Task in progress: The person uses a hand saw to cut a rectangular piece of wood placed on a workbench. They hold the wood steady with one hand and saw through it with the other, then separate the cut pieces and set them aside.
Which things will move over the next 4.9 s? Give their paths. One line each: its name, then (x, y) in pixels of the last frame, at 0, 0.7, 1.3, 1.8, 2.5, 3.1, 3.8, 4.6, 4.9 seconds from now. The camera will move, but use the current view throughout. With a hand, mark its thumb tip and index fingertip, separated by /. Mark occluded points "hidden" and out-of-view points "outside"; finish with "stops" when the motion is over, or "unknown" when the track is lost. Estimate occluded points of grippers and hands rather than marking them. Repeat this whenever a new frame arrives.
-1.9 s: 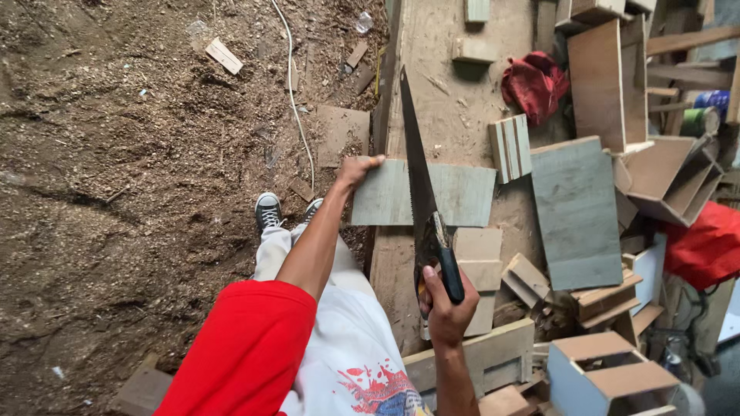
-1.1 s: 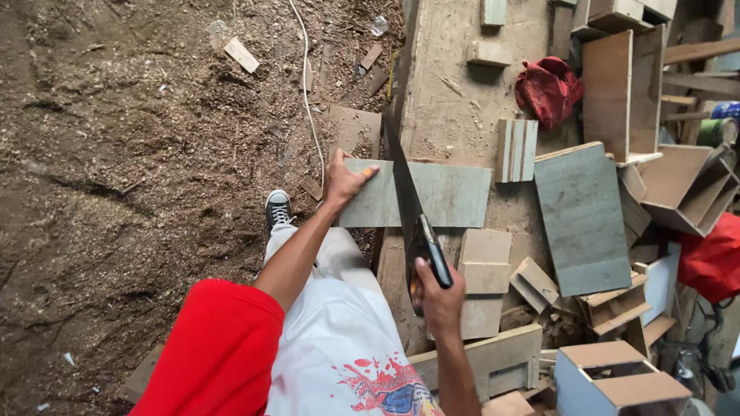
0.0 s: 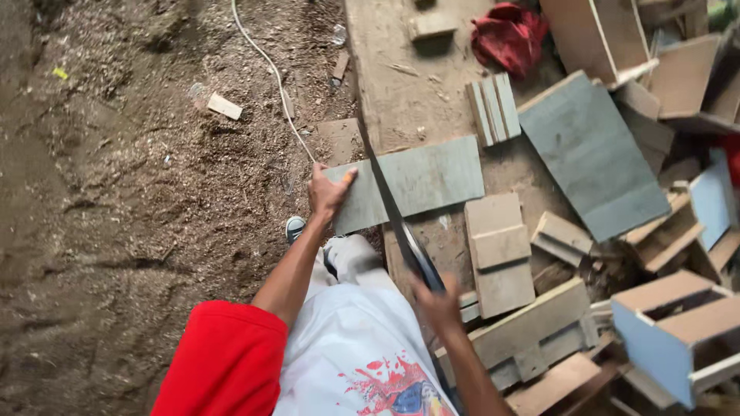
hand saw with black handle: (397, 223) (402, 245) (411, 264) (390, 206) (399, 219) (380, 181) (387, 196) (397, 215) (400, 223)
left hand: (355, 171)/(328, 171) (348, 174)/(319, 176) (349, 175)/(322, 176) (348, 174)/(319, 174) (346, 176)/(319, 177) (350, 177)/(319, 176) (352, 179)/(321, 178) stops
right hand: (411, 276)/(420, 290) (421, 304)/(428, 322) (431, 336)/(443, 355) (397, 250)/(410, 270) (412, 272)/(418, 287) (379, 234)/(389, 248) (396, 252)/(403, 265) (410, 275)/(421, 293) (414, 281)/(420, 296)

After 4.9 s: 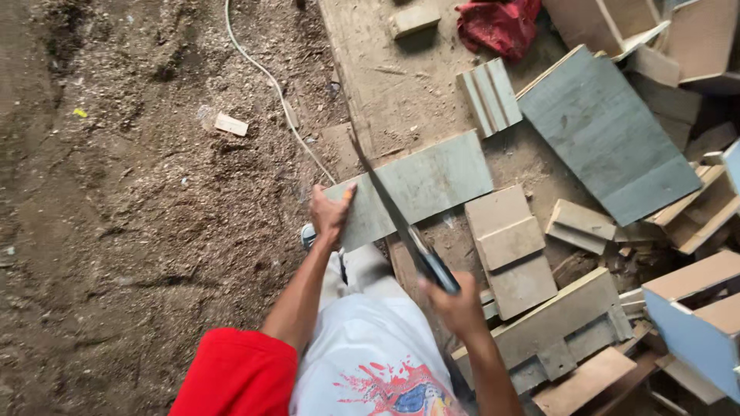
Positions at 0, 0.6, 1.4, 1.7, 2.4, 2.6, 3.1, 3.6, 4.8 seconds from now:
hand saw with black handle: (400, 223) (377, 191) (386, 190) (389, 197) (404, 213) (391, 197) (425, 229) (382, 180) (380, 169)
right hand: (420, 281)/(428, 295) (386, 248)/(393, 258) (401, 247)/(407, 261) (406, 247)/(414, 259) (436, 258)/(455, 239) (408, 232)/(419, 218) (458, 268)/(470, 255) (398, 207)/(409, 199) (393, 166)/(408, 153)

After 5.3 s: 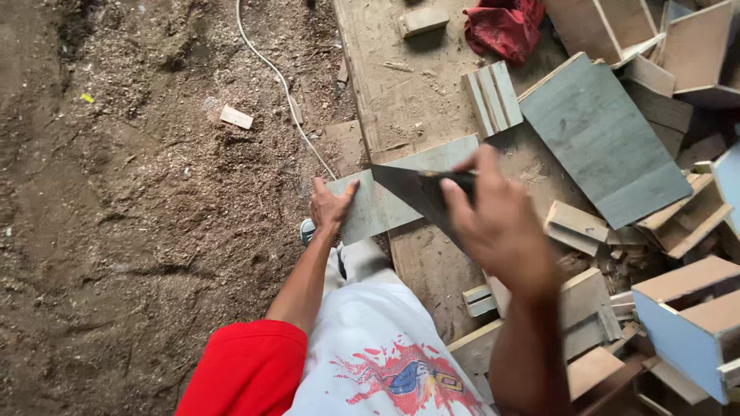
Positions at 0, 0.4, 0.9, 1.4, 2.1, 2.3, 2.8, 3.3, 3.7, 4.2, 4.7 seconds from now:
hand saw with black handle: (425, 193) (401, 187) (380, 171) (389, 176) (372, 168) (394, 181) (375, 165) (385, 171) (411, 177) (387, 174) (374, 156)
narrow pale grey-green wooden board: (407, 186) (410, 193) (408, 187) (410, 188) (405, 185) (401, 187) (401, 180) (398, 178) (399, 174) (396, 180) (397, 174)
right hand: (446, 183)/(464, 172) (423, 178)/(440, 164) (395, 173)/(409, 165) (404, 168)/(419, 158) (384, 169)/(401, 156) (415, 162)/(432, 150) (386, 162)/(400, 152) (399, 164)/(417, 155) (433, 167)/(450, 151) (406, 160)/(425, 149) (386, 153)/(403, 140)

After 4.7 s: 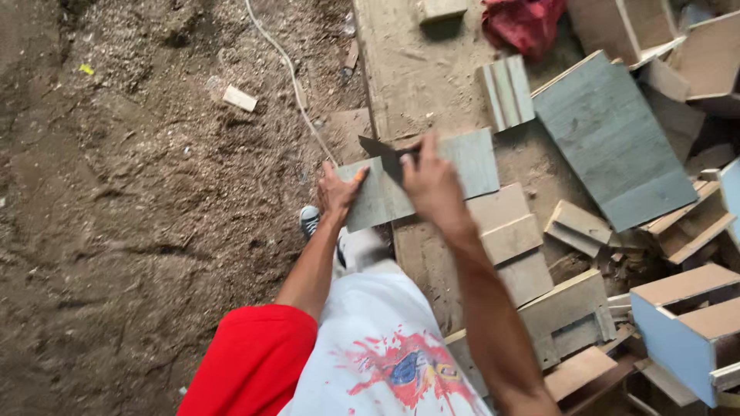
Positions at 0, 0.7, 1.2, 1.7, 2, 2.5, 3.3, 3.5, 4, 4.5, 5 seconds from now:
hand saw with black handle: (391, 159) (430, 177) (406, 178) (394, 168) (419, 189) (431, 183) (417, 182) (419, 184) (421, 202) (444, 243) (438, 247)
narrow pale grey-green wooden board: (417, 178) (417, 179) (412, 187) (414, 179) (412, 184) (414, 184) (419, 184) (419, 184) (415, 185) (420, 177) (421, 163)
left hand: (366, 173)/(333, 173) (367, 171)/(334, 170) (368, 172)/(333, 169) (367, 173)/(329, 169) (366, 176)/(330, 173) (366, 177)/(333, 176) (320, 213)/(325, 216) (321, 215)/(326, 218) (368, 203)/(351, 195) (376, 192)/(357, 192) (371, 185)/(354, 183)
right hand: (403, 157)/(420, 147) (450, 172)/(464, 140) (424, 154)/(441, 142) (411, 168)/(423, 162) (442, 184)/(459, 173) (463, 163)/(480, 151) (446, 172)/(460, 167) (445, 174)/(461, 169) (443, 212)/(455, 197) (476, 309)/(482, 319) (464, 319)/(479, 335)

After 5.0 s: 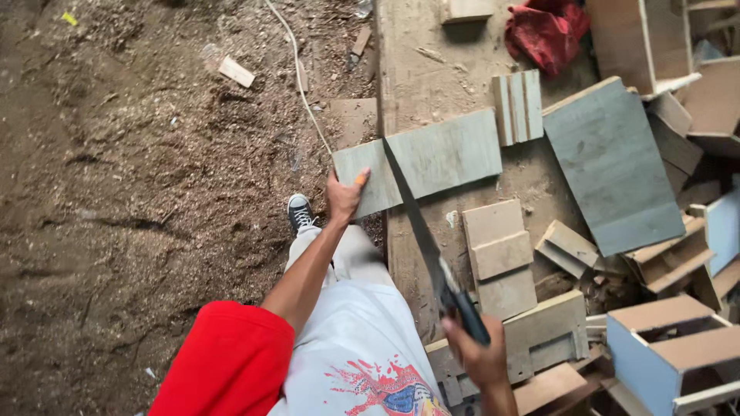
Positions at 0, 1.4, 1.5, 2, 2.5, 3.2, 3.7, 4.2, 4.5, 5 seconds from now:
hand saw with black handle: (428, 246) (436, 231) (457, 269) (389, 158) (433, 273) (412, 225) (400, 177) (418, 239) (415, 236) (405, 198)
narrow pale grey-green wooden board: (419, 162) (425, 177) (428, 179) (423, 180) (418, 172) stops
left hand: (367, 173)/(350, 169) (368, 186)/(342, 180) (368, 186)/(342, 181) (367, 183)/(340, 182) (366, 179)/(338, 178) (368, 184)/(339, 179) (370, 181)/(338, 175) (373, 180)/(342, 175) (372, 182)/(331, 173) (370, 178)/(344, 175)
right hand: (446, 323)/(458, 342) (457, 272)/(461, 278) (489, 328)/(494, 331) (397, 182)/(403, 191) (457, 345)/(458, 346) (424, 285)/(426, 299) (414, 222)/(412, 230) (435, 304)/(436, 314) (433, 304)/(434, 315) (412, 248)/(415, 262)

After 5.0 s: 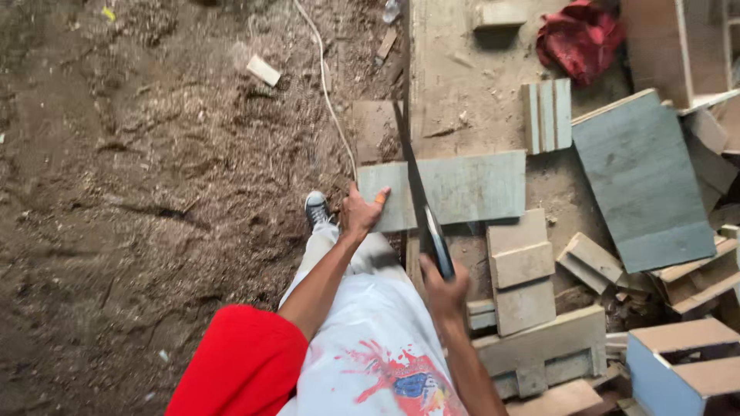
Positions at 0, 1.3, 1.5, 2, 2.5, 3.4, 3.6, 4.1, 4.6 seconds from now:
hand saw with black handle: (421, 210) (411, 168) (432, 238) (414, 164) (441, 264) (446, 255) (416, 190) (441, 264) (408, 166)
right hand: (426, 261)/(429, 275) (417, 214)/(420, 218) (442, 296)/(447, 314) (416, 196)/(417, 206) (459, 333)/(465, 347) (461, 318)/(469, 332) (422, 230)/(424, 237) (458, 327)/(465, 343) (409, 205)/(412, 213)

